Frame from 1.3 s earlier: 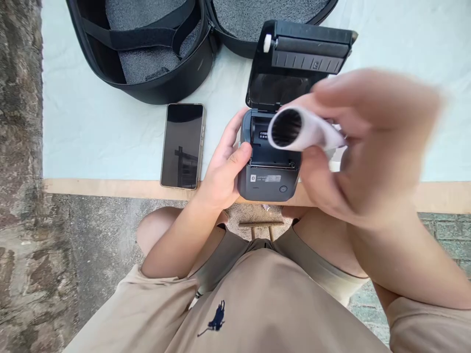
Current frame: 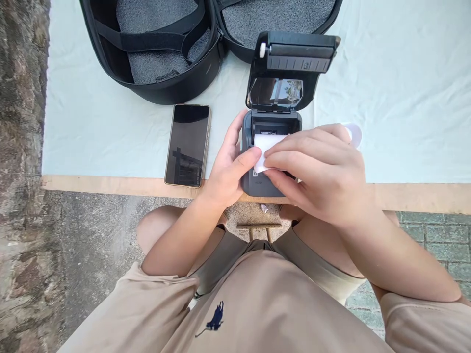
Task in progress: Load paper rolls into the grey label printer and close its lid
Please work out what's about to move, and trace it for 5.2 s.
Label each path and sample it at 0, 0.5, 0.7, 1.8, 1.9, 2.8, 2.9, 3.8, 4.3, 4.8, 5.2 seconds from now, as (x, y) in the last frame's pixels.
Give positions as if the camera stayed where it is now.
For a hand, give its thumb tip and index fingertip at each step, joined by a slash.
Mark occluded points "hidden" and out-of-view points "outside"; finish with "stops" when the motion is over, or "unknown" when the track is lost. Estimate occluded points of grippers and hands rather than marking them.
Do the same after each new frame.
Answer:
thin paper roll with wide black core: (269, 146) (268, 146) (277, 151) (273, 189) (274, 190) (273, 181) (270, 181) (272, 145) (275, 145) (299, 144) (383, 114)
left hand: (255, 142)/(255, 110) (264, 152)/(252, 111) (273, 171)/(252, 111) (268, 166)/(269, 139) (272, 168)/(270, 139) (231, 125)/(264, 134) (235, 125)/(263, 135) (246, 132)/(267, 131) (253, 135)/(273, 131) (256, 134)/(272, 134) (256, 134)/(273, 130)
right hand: (271, 168)/(272, 171) (278, 165)/(278, 161) (308, 146)/(322, 96) (283, 166)/(285, 148) (279, 169)/(289, 148) (284, 160)/(286, 126) (279, 165)/(283, 124) (309, 117)/(320, 120) (289, 148)/(281, 131) (308, 158)/(301, 130) unknown

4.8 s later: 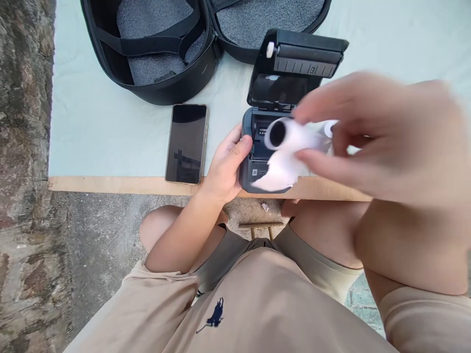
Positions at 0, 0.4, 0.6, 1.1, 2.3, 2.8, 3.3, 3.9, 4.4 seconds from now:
thin paper roll with wide black core: (293, 136) (373, 104) (431, 82) (376, 96) hidden (370, 100) stops
thick paper roll with narrow core: (328, 130) (328, 130) (328, 130) (328, 130) (344, 112) (279, 131) (281, 133) (279, 138) (272, 143)
left hand: (251, 128)/(268, 128) (251, 128)/(268, 124) (249, 127)/(269, 124) (249, 127)/(270, 119) (251, 128)/(270, 126) (254, 131)/(265, 123) (256, 130)/(267, 123) (257, 132)/(268, 124) (249, 127)/(259, 121)

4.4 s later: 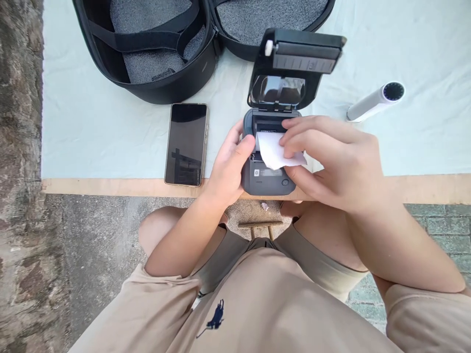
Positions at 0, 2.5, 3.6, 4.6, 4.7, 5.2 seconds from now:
thick paper roll with narrow core: (276, 145) (270, 187) (275, 178) (271, 141) (269, 140) (276, 143)
left hand: (251, 127)/(262, 121) (262, 152)/(263, 125) (224, 122)/(268, 127) (229, 126)/(261, 130) (231, 128)/(261, 131) (257, 132)/(271, 131)

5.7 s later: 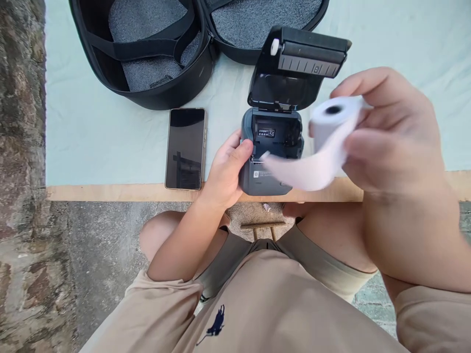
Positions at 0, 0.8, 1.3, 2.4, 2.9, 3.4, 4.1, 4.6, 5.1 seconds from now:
thin paper roll with wide black core: (382, 96) (382, 96) (382, 96) (320, 133) (281, 131) (274, 134) (272, 143) (268, 143) (274, 148)
thick paper roll with narrow core: (333, 123) (326, 124) (323, 130) hidden (312, 144) stops
left hand: (251, 134)/(266, 134) (251, 131)/(268, 134) (250, 132)/(265, 136) (253, 131)/(267, 134) (255, 134)/(267, 133) (254, 133)/(268, 131) (251, 134)/(265, 130) (267, 157)/(256, 127) (274, 166)/(260, 122)
right hand: (335, 138)/(329, 106) (318, 145)/(328, 106) (310, 142)/(310, 118) (314, 147)/(319, 98) (295, 146)/(279, 125) (288, 138)/(280, 137) (286, 148)/(283, 154) (280, 158)/(280, 153) unknown

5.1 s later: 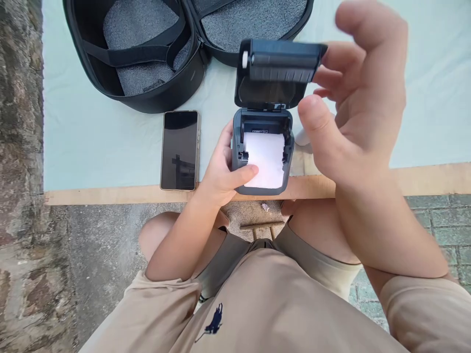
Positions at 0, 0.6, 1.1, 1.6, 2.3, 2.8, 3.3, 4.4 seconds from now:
thin paper roll with wide black core: (263, 147) (259, 185) (265, 176) (261, 175) (259, 139) (267, 136) (416, 82) (367, 104)
thick paper roll with narrow core: (302, 140) (302, 140) (302, 140) (302, 140) (302, 140) (302, 140) (302, 140) (315, 130)
left hand: (263, 164)/(251, 122) (247, 148)/(250, 129) (217, 126)/(251, 128) (226, 128)/(246, 134) (231, 131)/(251, 125) (232, 134)/(248, 124) stops

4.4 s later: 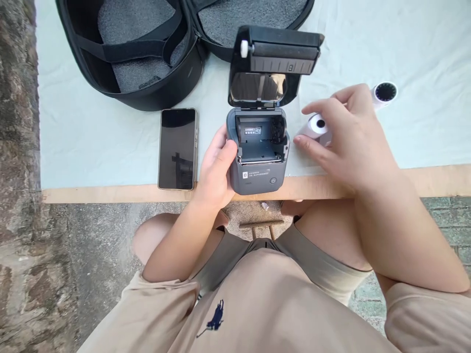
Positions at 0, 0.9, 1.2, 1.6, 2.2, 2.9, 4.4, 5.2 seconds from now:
thick paper roll with narrow core: (314, 128) (266, 128) (263, 135) (256, 146) (259, 148) (265, 153) (263, 181) (265, 143)
left hand: (231, 133)/(247, 123) (244, 143)/(247, 124) (245, 145)/(247, 125) (239, 144)/(246, 127) (253, 159)/(242, 120) (263, 181)/(247, 118) (220, 130)/(249, 132) (242, 140)/(255, 128)
right hand: (295, 140)/(299, 111) (288, 140)/(252, 117) (275, 139)/(254, 129) (268, 153)/(263, 159) (266, 163)/(266, 145) (289, 131)/(288, 96) (270, 157)/(267, 104) (317, 91)/(350, 106)

